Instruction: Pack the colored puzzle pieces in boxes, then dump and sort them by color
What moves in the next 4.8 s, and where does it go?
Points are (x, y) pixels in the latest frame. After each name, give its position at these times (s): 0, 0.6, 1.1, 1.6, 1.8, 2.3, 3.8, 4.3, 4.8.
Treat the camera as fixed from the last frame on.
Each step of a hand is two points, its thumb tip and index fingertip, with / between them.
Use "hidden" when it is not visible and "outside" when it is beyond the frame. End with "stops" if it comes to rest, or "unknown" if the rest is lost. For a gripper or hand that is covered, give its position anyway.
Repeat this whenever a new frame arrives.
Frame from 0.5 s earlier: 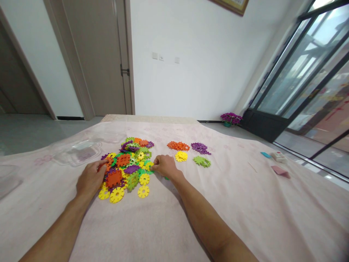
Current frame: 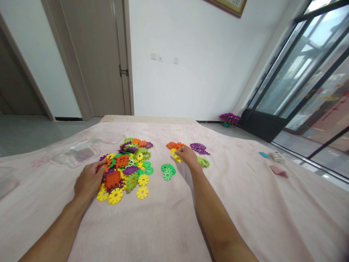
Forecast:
green round snowflake piece: (149, 171) (148, 170) (153, 163) (167, 168) hidden hidden hidden hidden hidden
yellow round snowflake piece: (143, 180) (143, 180) (143, 180) (143, 180) (143, 180) (144, 178) (178, 156) hidden hidden
lime green toothed piece: (131, 182) (131, 182) (131, 182) (131, 182) (131, 182) (138, 184) (143, 186) stops
purple toothed piece: (130, 170) (130, 170) (130, 170) (130, 170) (130, 170) (130, 170) (134, 179) (172, 146) hidden
right hand: (178, 153)/(179, 156) (148, 170)/(153, 165) (156, 162)/(157, 161) (167, 159)/(166, 160) (149, 174)/(151, 170) (144, 180)/(149, 175) (135, 180)/(140, 173) (176, 146)/(177, 150) (188, 145)/(189, 144)

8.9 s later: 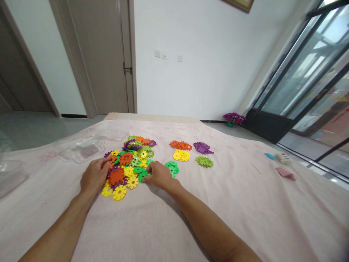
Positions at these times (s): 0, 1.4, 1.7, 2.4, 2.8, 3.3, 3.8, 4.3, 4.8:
green toothed piece: (142, 174) (140, 171) (139, 170) (155, 161) (167, 168) (167, 168) (167, 168) (167, 168) hidden
yellow round snowflake piece: (129, 172) (129, 172) (129, 172) (129, 172) (129, 172) (129, 172) (127, 169) (133, 168) (138, 160)
right hand: (143, 181)/(147, 173) (142, 178)/(144, 172) (143, 175)/(145, 174) (165, 162)/(164, 163) (174, 157)/(172, 157) (134, 179)/(134, 172) (133, 174)/(136, 174) (139, 169)/(141, 171) (143, 161)/(144, 163)

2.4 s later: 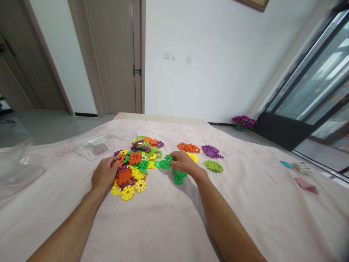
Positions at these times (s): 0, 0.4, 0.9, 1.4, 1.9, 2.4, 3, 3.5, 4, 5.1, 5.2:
green toothed piece: (165, 163) (177, 172) (177, 172) (177, 172) (177, 172) hidden hidden hidden hidden hidden hidden
yellow round snowflake piece: (139, 174) (139, 174) (139, 174) (136, 169) (142, 169) (147, 161) (187, 157) (187, 158) hidden hidden hidden
yellow round snowflake piece: (140, 186) (140, 186) (140, 186) (140, 186) (140, 186) (140, 186) (140, 186) (137, 189) (142, 179) (188, 158) hidden
right hand: (173, 164)/(173, 166) (183, 160)/(180, 160) (142, 180)/(142, 173) (141, 174)/(144, 175) (147, 170)/(148, 172) (152, 162)/(152, 164) (191, 152)/(189, 153) (140, 187)/(143, 180) (145, 178)/(147, 177) (158, 168)/(159, 165) (160, 166)/(160, 165)

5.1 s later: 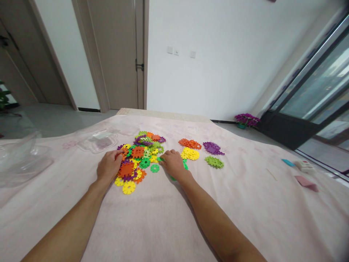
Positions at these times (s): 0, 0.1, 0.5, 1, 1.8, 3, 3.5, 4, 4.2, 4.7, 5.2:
green round snowflake piece: (160, 160) (160, 159) (177, 154) (180, 160) hidden hidden hidden hidden hidden hidden hidden
green round snowflake piece: (155, 168) (155, 168) (155, 168) (155, 168) (176, 161) (176, 161) (176, 161) (176, 161) hidden hidden hidden
orange round snowflake piece: (141, 175) (141, 175) (141, 175) (141, 175) (141, 175) (148, 167) (197, 144) (205, 145) (209, 145) stops
yellow round snowflake piece: (137, 174) (137, 174) (137, 174) (137, 174) (137, 174) (137, 174) (137, 174) (137, 174) (137, 174) (144, 177) (169, 170)
right hand: (160, 162)/(161, 159) (162, 160)/(162, 160) (180, 152)/(175, 151) (154, 171)/(156, 164) (177, 151)/(176, 154) (151, 164)/(152, 163) (200, 145)/(199, 143) (198, 144)/(198, 140) (169, 151)/(167, 149) (141, 183)/(143, 174) (172, 155)/(172, 155)

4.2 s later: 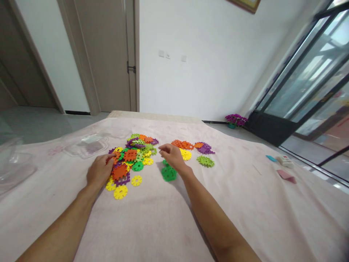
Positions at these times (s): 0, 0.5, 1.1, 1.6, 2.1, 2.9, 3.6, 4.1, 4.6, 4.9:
orange round snowflake piece: (199, 145) (199, 145) (199, 145) (197, 145) (184, 141) stops
yellow round snowflake piece: (136, 180) (136, 179) (161, 171) stops
left hand: (112, 158)/(114, 156) (112, 158)/(114, 156) (112, 158)/(114, 156) (112, 158)/(114, 156) (112, 158)/(114, 156) (109, 166)/(105, 158) (108, 172)/(106, 163) (108, 172)/(106, 163) unknown
right hand: (161, 153)/(159, 151) (133, 185)/(135, 176) (165, 156)/(164, 156) (199, 147)/(198, 147) (192, 141)/(192, 138) (159, 192)/(158, 186) (161, 192)/(160, 190) (161, 193)/(160, 192) stops

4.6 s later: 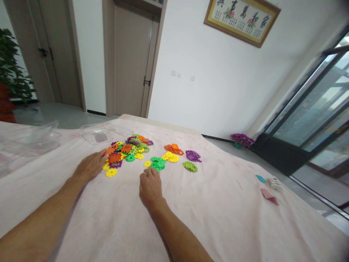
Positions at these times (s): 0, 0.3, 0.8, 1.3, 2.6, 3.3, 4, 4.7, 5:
yellow round snowflake piece: (148, 164) (148, 164) (148, 164) (146, 164) (146, 162) (168, 157) (168, 156) hidden hidden
orange toothed piece: (111, 150) (111, 150) (111, 150) (111, 150) (111, 150) (111, 150) (111, 150) (118, 147) (121, 146)
right hand: (142, 180)/(141, 179) (142, 180)/(141, 180) (142, 179)/(141, 179) (144, 171)/(143, 167) (143, 164)/(145, 162) (169, 160)/(166, 160) (155, 157)/(153, 163) (163, 154)/(160, 157) (155, 154)/(154, 155)

